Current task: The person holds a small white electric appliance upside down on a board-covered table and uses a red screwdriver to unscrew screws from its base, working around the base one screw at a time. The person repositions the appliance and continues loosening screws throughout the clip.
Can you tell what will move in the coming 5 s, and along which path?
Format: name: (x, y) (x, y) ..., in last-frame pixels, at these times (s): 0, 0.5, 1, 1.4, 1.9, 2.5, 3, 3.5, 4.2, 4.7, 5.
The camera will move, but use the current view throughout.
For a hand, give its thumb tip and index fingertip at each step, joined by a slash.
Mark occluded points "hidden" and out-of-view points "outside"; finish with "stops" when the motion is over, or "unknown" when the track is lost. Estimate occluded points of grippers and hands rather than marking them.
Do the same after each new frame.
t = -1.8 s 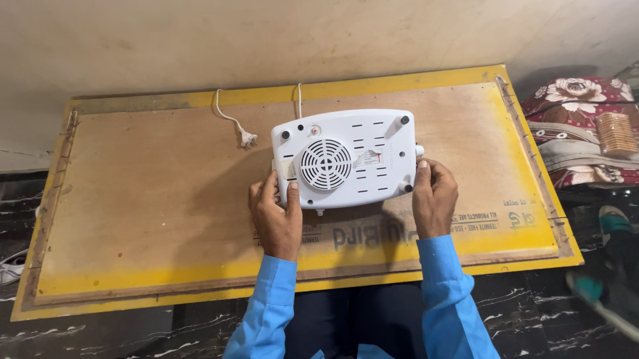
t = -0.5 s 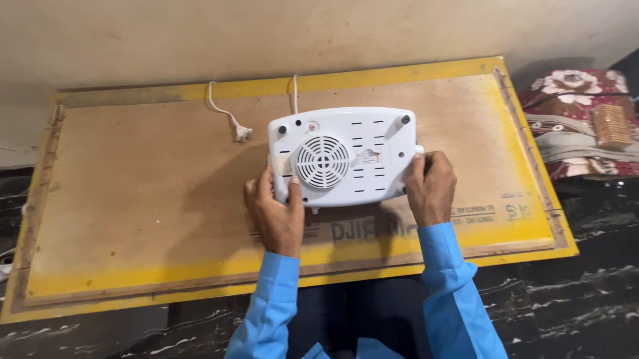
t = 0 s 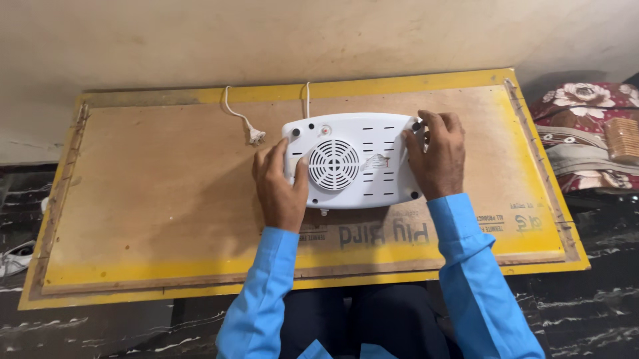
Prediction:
red-handled screwdriver: hidden hidden hidden hidden hidden hidden hidden (427, 174) (431, 184) (486, 194) (474, 201)
left hand: (304, 161)/(287, 141) (299, 141)/(291, 128) (303, 141)/(295, 127) (319, 133)/(314, 122) (334, 127)/(327, 122) (338, 126)/(323, 120) (371, 138)/(354, 123) (372, 139)/(352, 125) (368, 135)/(347, 118) stops
right hand: (407, 133)/(420, 113) (408, 135)/(418, 125) (411, 138)/(422, 127) (408, 140)/(410, 123) (407, 139)/(417, 121) (394, 191)/(429, 153) (393, 192)/(425, 169) (409, 189)/(418, 178) (429, 199)/(443, 193) (506, 213)/(516, 201) (494, 217)/(513, 206)

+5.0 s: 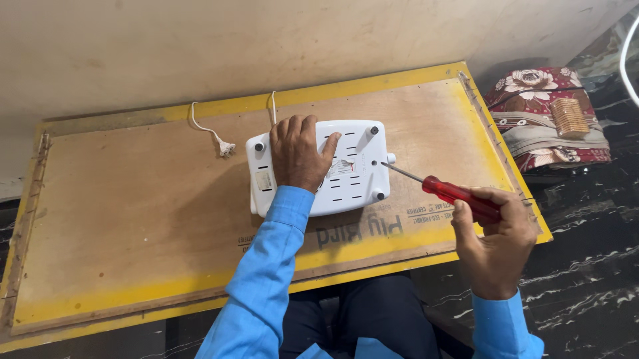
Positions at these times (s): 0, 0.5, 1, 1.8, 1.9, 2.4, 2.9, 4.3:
red-handled screwdriver: (439, 188) (413, 177) (399, 169) (395, 171) (395, 171) (394, 170) (398, 169) (392, 169)
right hand: (459, 201)/(474, 189) (421, 191)/(439, 170) (400, 178)/(413, 164) (396, 181)/(400, 164) (398, 181)/(402, 166) (397, 181)/(405, 171) (397, 175)/(421, 176) (416, 191)/(393, 172)

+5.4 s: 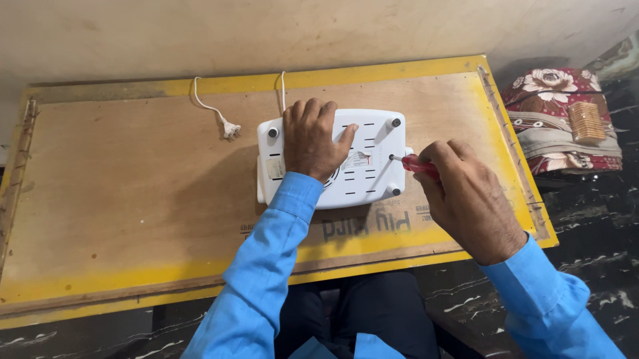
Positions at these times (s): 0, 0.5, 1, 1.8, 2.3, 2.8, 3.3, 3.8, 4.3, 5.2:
right hand: (421, 175)/(428, 164) (416, 168)/(434, 160) (419, 168)/(426, 155) (406, 177)/(426, 149) (420, 171)/(417, 163) (409, 170)/(422, 139) (433, 150)/(431, 145) (423, 148)/(424, 138) (413, 163)/(434, 167) (411, 171)/(434, 166)

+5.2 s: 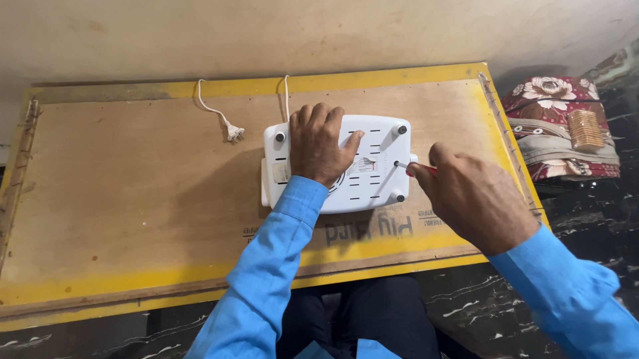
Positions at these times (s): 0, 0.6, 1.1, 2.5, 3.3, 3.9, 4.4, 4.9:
left hand: (360, 135)/(341, 117) (361, 134)/(342, 117) (360, 134)/(340, 117) (358, 133)/(339, 118) (357, 133)/(339, 118) (358, 133)/(339, 117) (357, 133)/(339, 117) (307, 160)/(307, 146)
right hand: (415, 175)/(438, 171) (422, 185)/(427, 174) (425, 191)/(415, 171) (418, 178)/(422, 162) (417, 185)/(423, 158) (416, 182)/(419, 163) (417, 184)/(418, 164) (439, 182)/(451, 162)

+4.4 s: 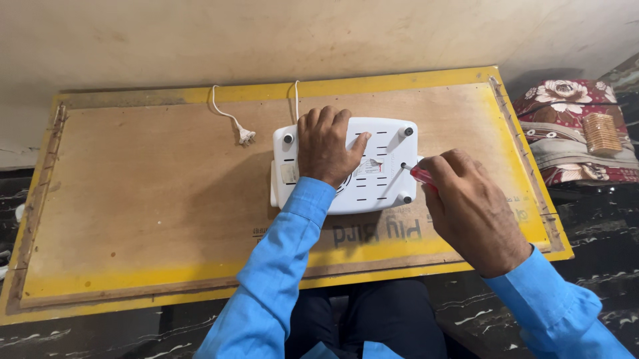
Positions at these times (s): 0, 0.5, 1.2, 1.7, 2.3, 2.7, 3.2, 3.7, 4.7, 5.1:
white electric appliance: (345, 166) (349, 165) (356, 165) (360, 164) (359, 164) (357, 159) (364, 159) (374, 152) stops
red-handled screwdriver: (421, 175) (434, 171) (348, 134) (331, 127) (320, 122) (322, 125) (324, 126) (327, 124) (332, 121) (331, 126)
left hand: (366, 137)/(348, 121) (315, 163)/(315, 149) (316, 154)/(296, 126) (308, 141)/(300, 128) (306, 140)/(297, 127) (316, 141)/(297, 121) (314, 135)/(306, 117) (323, 138)/(319, 127) stops
right hand: (425, 186)/(426, 167) (446, 184)/(457, 163) (356, 141)/(356, 121) (327, 138)/(336, 117) (310, 130)/(335, 120) (316, 129)/(339, 121) (319, 133)/(338, 124) (345, 131)/(333, 124) (332, 127)/(349, 117) (352, 125)/(334, 120)

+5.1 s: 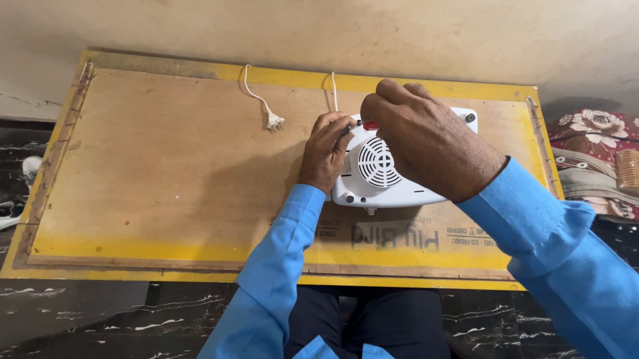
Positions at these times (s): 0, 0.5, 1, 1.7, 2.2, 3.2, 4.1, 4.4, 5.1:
red-handled screwdriver: (370, 125) (368, 127) (390, 125) (437, 174) (422, 226) (384, 218) (381, 222) (381, 218) (375, 228)
left hand: (356, 132)/(352, 120) (356, 131)/(353, 118) (365, 136)/(364, 122) (365, 147)/(344, 112) (344, 191)/(335, 170) (358, 200)/(347, 187) (360, 200)/(356, 190) (361, 200)/(357, 190) (351, 205)/(347, 196)
right hand: (392, 127)/(375, 119) (399, 131)/(371, 127) (372, 145)/(393, 112) (443, 186)/(457, 172) (432, 239)/(442, 222) (393, 237)/(391, 222) (389, 244)/(390, 231) (384, 240)/(391, 231) (384, 258)/(380, 234)

